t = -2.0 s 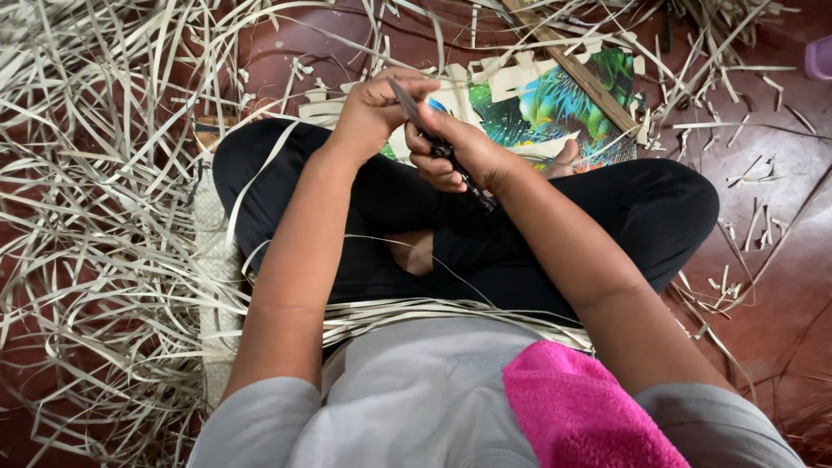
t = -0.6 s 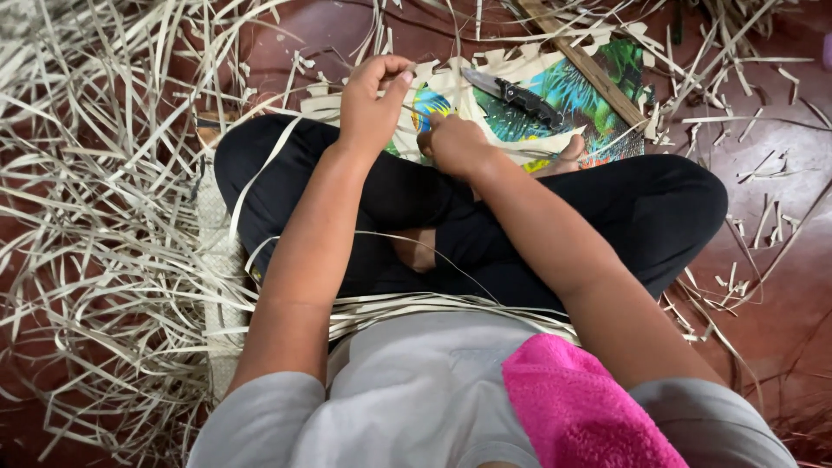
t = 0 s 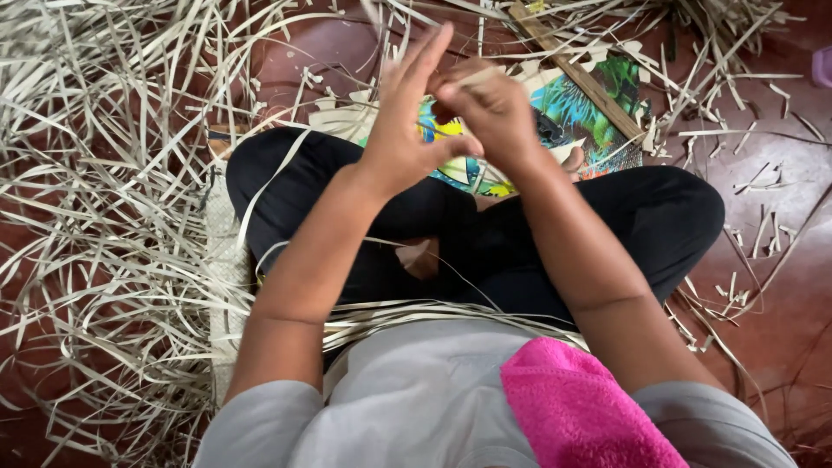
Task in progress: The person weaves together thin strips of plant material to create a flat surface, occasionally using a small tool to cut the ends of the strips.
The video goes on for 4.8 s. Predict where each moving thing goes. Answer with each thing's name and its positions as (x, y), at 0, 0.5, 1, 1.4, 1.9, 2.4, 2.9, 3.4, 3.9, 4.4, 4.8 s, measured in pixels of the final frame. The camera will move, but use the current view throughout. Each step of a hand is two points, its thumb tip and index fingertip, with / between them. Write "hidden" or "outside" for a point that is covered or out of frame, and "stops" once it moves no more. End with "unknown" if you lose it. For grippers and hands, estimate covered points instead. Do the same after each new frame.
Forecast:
long pale leaf strip: (462, 81) (449, 113) (425, 30) (388, 85) outside (442, 108) (490, 113) (475, 114) (477, 101) (483, 113) (478, 130)
left hand: (478, 141)/(459, 45) (203, 69)/(209, 46) outside/(32, 15) outside outside (424, 66)/(427, 29) (478, 130)/(471, 138) (470, 123)/(475, 90) (467, 112)/(476, 103) (473, 118)/(467, 125) (481, 143)/(459, 141)
right hand: (445, 94)/(436, 92) (763, 89)/(813, 70) (733, 98)/(756, 63) (515, 46)/(513, 26) (655, 4)/(647, 19) (473, 124)/(474, 125) (512, 86)/(548, 90) (471, 127)/(491, 126) (492, 93)/(488, 86) (485, 110)/(482, 100) (480, 127)/(476, 102)

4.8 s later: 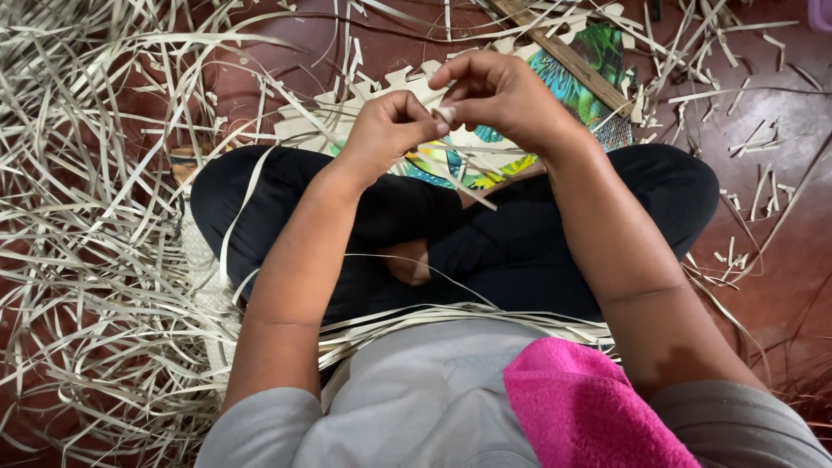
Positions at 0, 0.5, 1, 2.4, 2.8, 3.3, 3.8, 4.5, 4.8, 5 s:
long pale leaf strip: (442, 116) (453, 100) (448, 89) (438, 99) (392, 33) (402, 77) (339, 61) (429, 86) (418, 83) (397, 73)
left hand: (448, 129)/(424, 129) (445, 117)/(440, 117) (429, 102)/(425, 115) (418, 102)/(415, 110) (374, 54)/(378, 66) (412, 109)/(407, 115) (368, 61)/(399, 79) (409, 98)/(410, 79) (414, 97)/(412, 88) (409, 100)/(410, 102)
right hand: (443, 114)/(435, 87) (474, 65)/(479, 44) (492, 42)/(485, 28) (464, 86)/(463, 103) (477, 38)/(476, 58) (455, 53)/(470, 59) (407, 128)/(428, 139) (425, 91)/(432, 90) (430, 91)/(428, 80) (438, 86)/(434, 70)

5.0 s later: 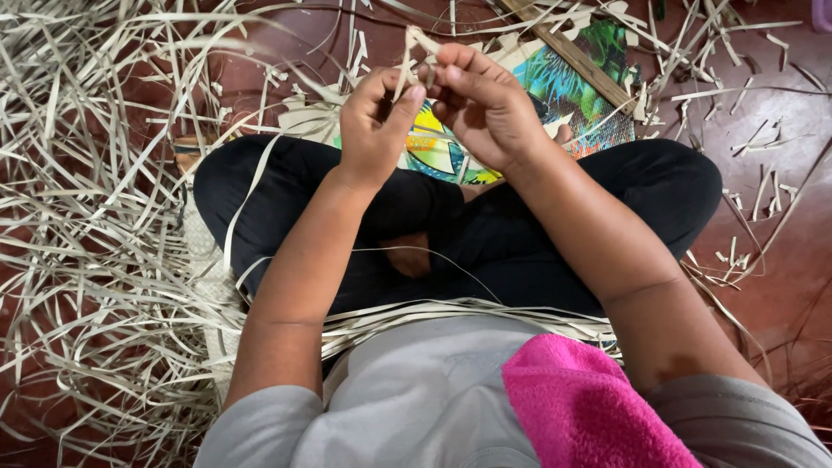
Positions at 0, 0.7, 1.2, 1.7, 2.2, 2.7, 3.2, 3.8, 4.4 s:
long pale leaf strip: (407, 65) (394, 61) (383, 64) (377, 64) (371, 68) (401, 72) (387, 69) (402, 68) (422, 64)
left hand: (418, 92)/(419, 95) (416, 91)/(419, 82) (418, 101)/(414, 111) (413, 103)/(407, 106) (412, 103)/(420, 101) (423, 104)/(426, 97) (411, 93)/(415, 83) (419, 100)/(426, 105) (426, 101)/(434, 111)
right hand: (447, 79)/(443, 63) (432, 90)/(437, 85) (423, 104)/(427, 95) (420, 112)/(425, 87) (423, 103)/(428, 90) (429, 99)/(443, 78) (453, 70)/(467, 55) (475, 43)/(480, 29) (434, 87)/(432, 85)

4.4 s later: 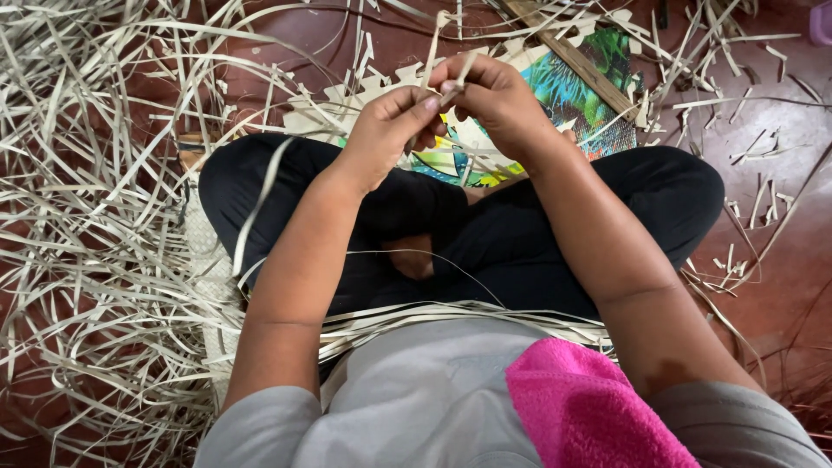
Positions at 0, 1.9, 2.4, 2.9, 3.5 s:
long pale leaf strip: (432, 65) (426, 259) stops
long pale leaf strip: hidden (475, 117) (367, 115) outside (363, 39)
left hand: (434, 102)/(441, 112) (214, 278)/(203, 241) (345, 122)/(344, 117) (13, 46)/outside outside

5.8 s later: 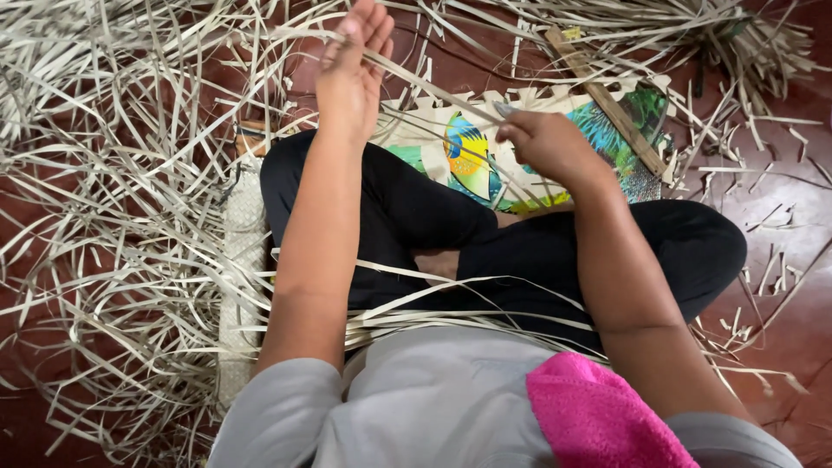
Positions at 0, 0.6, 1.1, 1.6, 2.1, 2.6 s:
long pale leaf strip: (429, 88) (428, 74) (430, 88) (421, 86) (417, 88) (413, 94)
left hand: (359, 28)/(370, 4) (343, 27)/(346, 2) (427, 66)/(442, 39) (416, 62)/(426, 28) (389, 48)/(396, 15) (381, 53)/(389, 35)
right hand: (505, 128)/(499, 142) (551, 108)/(547, 107) (457, 132)/(458, 105) (469, 122)/(465, 102) (502, 147)/(502, 148) (460, 142)/(459, 152)

